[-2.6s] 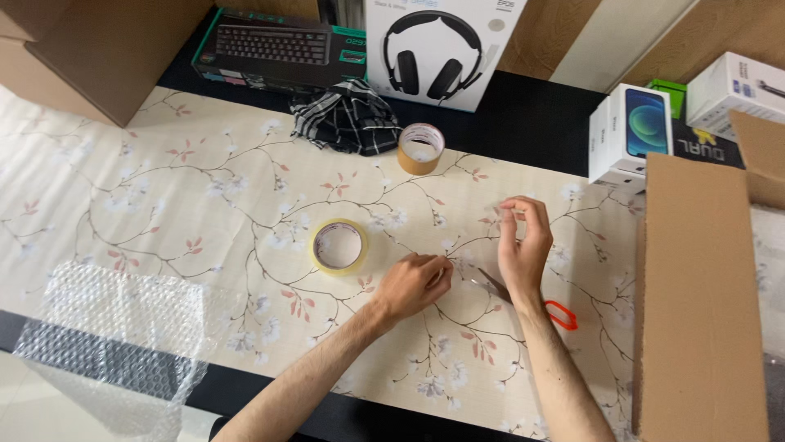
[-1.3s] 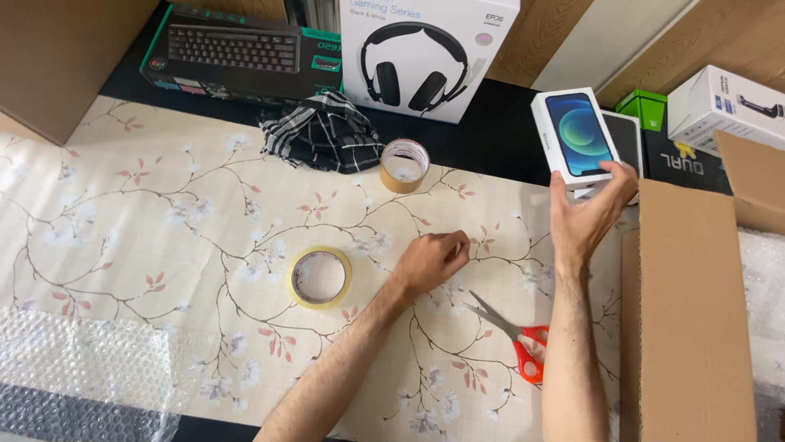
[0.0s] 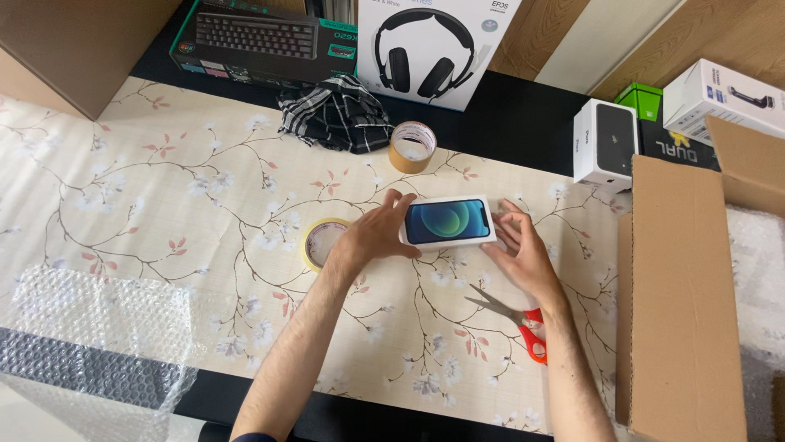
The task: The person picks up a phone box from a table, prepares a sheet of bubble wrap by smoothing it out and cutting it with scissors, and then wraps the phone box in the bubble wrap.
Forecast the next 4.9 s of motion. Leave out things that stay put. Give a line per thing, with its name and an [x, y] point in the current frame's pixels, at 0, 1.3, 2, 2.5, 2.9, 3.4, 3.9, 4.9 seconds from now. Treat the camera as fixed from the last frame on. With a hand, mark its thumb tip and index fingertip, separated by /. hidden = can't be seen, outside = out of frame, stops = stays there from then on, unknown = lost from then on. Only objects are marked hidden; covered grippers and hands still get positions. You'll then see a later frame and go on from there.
white iPhone box with blue-green screen picture: [449, 222] [427, 254] [397, 270] stops
clear bubble wrap sheet: [98, 344] [98, 344] [98, 344] [138, 319] [149, 308] [129, 292] [146, 274] [196, 275]
left hand: [421, 263]/[417, 203] [416, 308]/[415, 240] [172, 349]/[164, 326] [213, 361]/[165, 350] [195, 372]/[183, 373] [154, 350]/[146, 344] [200, 308]/[194, 304] [167, 373]/[146, 370]
right hand: [481, 251]/[499, 227] [432, 255]/[444, 216] [277, 331]/[267, 315] [198, 327]/[209, 316] [195, 306]/[203, 310] [196, 280]/[189, 293] [196, 289]/[196, 287] [196, 238]/[179, 236]

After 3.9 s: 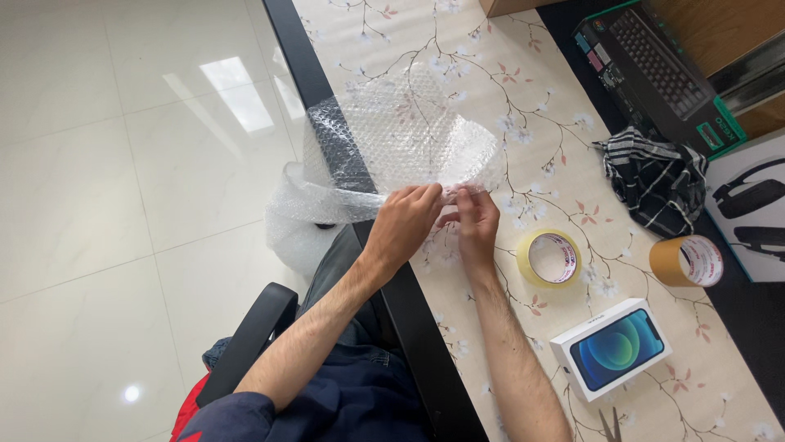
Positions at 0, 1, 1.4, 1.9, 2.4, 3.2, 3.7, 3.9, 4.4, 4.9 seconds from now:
clear bubble wrap sheet: [399, 141] [420, 173] [432, 153] [450, 154] [479, 151] [474, 155] [476, 147] [460, 146] [477, 146] [467, 129]
left hand: [438, 205]/[440, 198] [375, 218]/[376, 204] [408, 180]/[404, 166] [446, 218]/[438, 201] [410, 228]/[406, 221] [399, 136]/[392, 137] [410, 114]/[390, 120] [401, 103]/[389, 109] [397, 96]/[392, 102] [394, 83]/[380, 87]
right hand: [456, 193]/[453, 190] [505, 166]/[502, 155] [528, 181]/[546, 165] [462, 175]/[449, 197] [544, 171]/[532, 175] [436, 183]/[436, 174] [469, 184]/[463, 154] [469, 192]/[471, 162] [511, 176]/[529, 189] [516, 178]/[561, 168]

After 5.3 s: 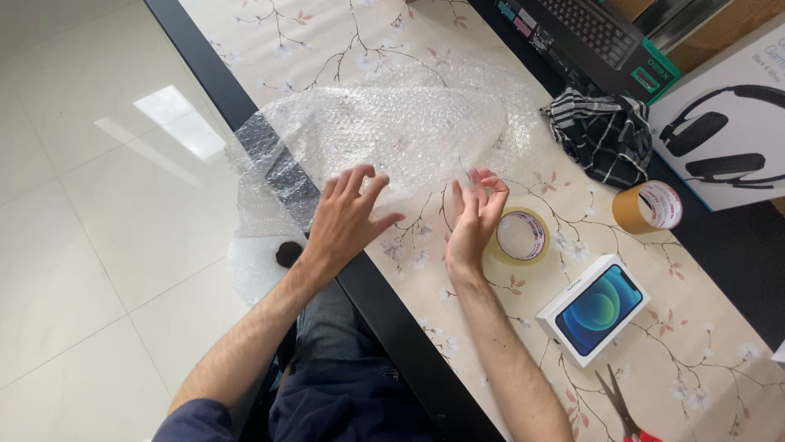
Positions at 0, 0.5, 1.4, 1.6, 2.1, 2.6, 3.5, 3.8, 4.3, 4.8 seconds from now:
clear bubble wrap sheet: [392, 138] [395, 137] [392, 150] [390, 155] [412, 136] [388, 139] [395, 124] [394, 123] [378, 132] [378, 132]
left hand: [403, 215]/[384, 184] [366, 151]/[360, 165] [396, 215]/[379, 186] [370, 196]/[386, 195] [406, 210]/[370, 172] [434, 174]/[420, 137] [448, 102]/[413, 62] [446, 94]/[410, 54] [450, 91]/[454, 57] [493, 190]/[497, 167]
right hand: [463, 187]/[480, 185] [440, 181]/[437, 165] [400, 198]/[382, 211] [433, 194]/[439, 173] [497, 153]/[500, 132] [495, 155]/[559, 137] [403, 180]/[433, 147] [409, 175]/[433, 145] [437, 192]/[445, 167] [591, 283]/[635, 281]

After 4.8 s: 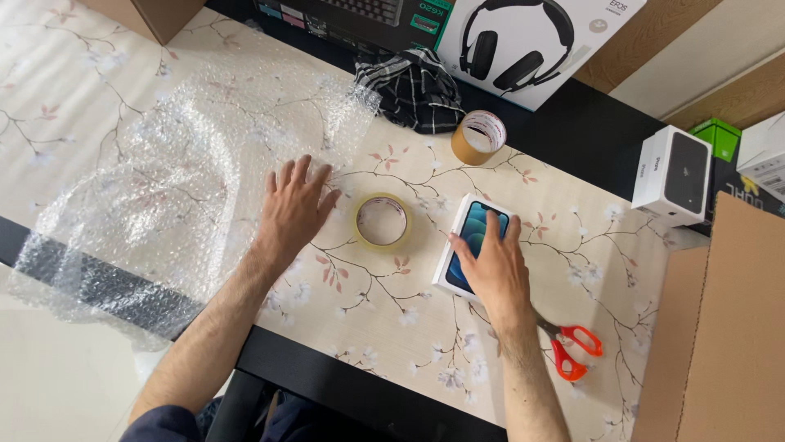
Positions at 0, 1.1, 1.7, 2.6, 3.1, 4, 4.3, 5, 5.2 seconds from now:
white iPhone box with blue-green screen picture: [475, 248] [406, 215] [396, 202] [265, 141] [275, 134] [235, 120] [237, 124] stops
left hand: [337, 193]/[330, 169] [419, 268]/[396, 190] [400, 239]/[376, 183] [238, 170]/[221, 157] [296, 196]/[230, 149] [239, 175]/[182, 124] [240, 176]/[184, 127] [244, 180]/[190, 132] [245, 180]/[192, 135]
right hand: [453, 234]/[490, 210] [432, 222]/[453, 180] [423, 231]/[412, 209] [274, 172]/[288, 166] [292, 163]/[297, 158] [269, 184]/[268, 171] stops

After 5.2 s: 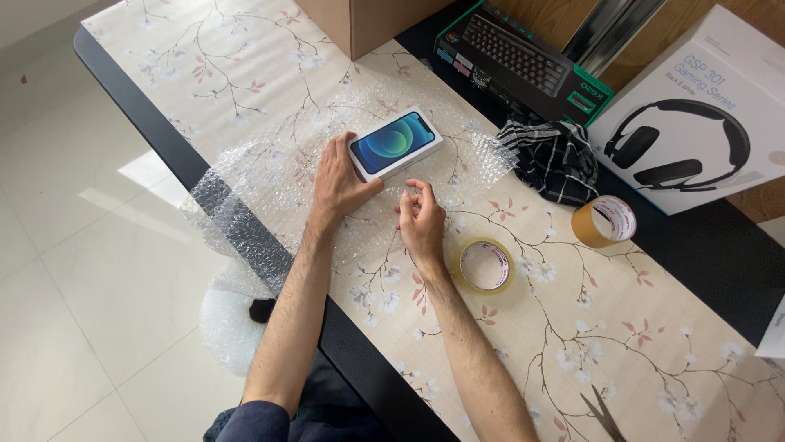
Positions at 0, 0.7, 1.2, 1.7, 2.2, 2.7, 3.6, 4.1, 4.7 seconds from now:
yellowish clear tape roll: [483, 265] [483, 265] [483, 265] [483, 265] [494, 258] [516, 240] [527, 229] stops
red-handled scissors: [607, 421] [607, 421] [607, 421] [607, 421] outside outside [636, 430] [561, 362] [469, 289]
left hand: [381, 186]/[356, 137] [420, 189]/[402, 138] [479, 280]/[468, 290] [485, 305]/[475, 309] [486, 297]/[484, 295] [492, 286]/[504, 260] [497, 302]/[522, 274] [428, 280]/[434, 267] [357, 268]/[352, 253]
right hand: [407, 196]/[407, 185] [405, 232]/[394, 219] [483, 299]/[469, 295] [573, 405]/[562, 389] outside outside outside/[616, 434] [556, 388]/[553, 365] [486, 302]/[486, 295]

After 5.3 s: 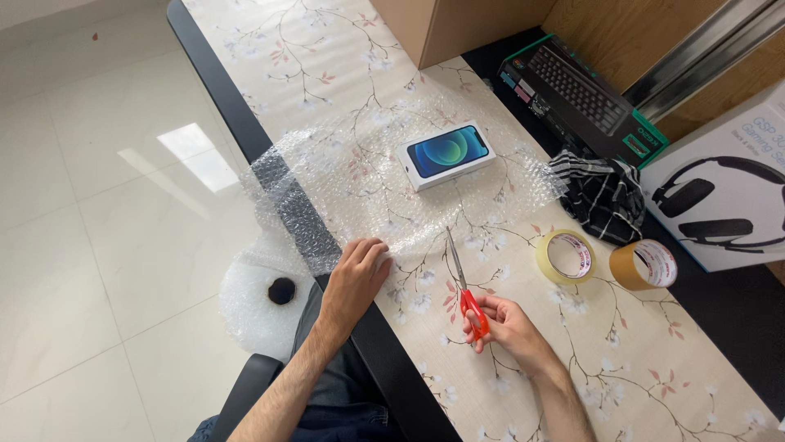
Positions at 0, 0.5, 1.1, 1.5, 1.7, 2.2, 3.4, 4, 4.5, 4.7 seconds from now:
red-handled scissors: [465, 290] [461, 298] [456, 299] [444, 296] [446, 296] [448, 301] [465, 313] [458, 314] [443, 294] [439, 292]
left hand: [390, 261]/[386, 249] [387, 256]/[386, 252] [392, 240]/[385, 246] [395, 246]/[388, 245] [400, 256]/[392, 252] [395, 250]/[388, 253] [396, 264]/[392, 257] [389, 256]/[388, 257] stops
right hand: [467, 313]/[457, 308] [467, 320]/[458, 328] [461, 309]/[457, 332] [445, 305]/[445, 328] [444, 307]/[450, 330] [454, 310]/[450, 334] [478, 340]/[460, 355] [458, 318]/[453, 347] [439, 305]/[451, 328] [435, 301]/[444, 328]

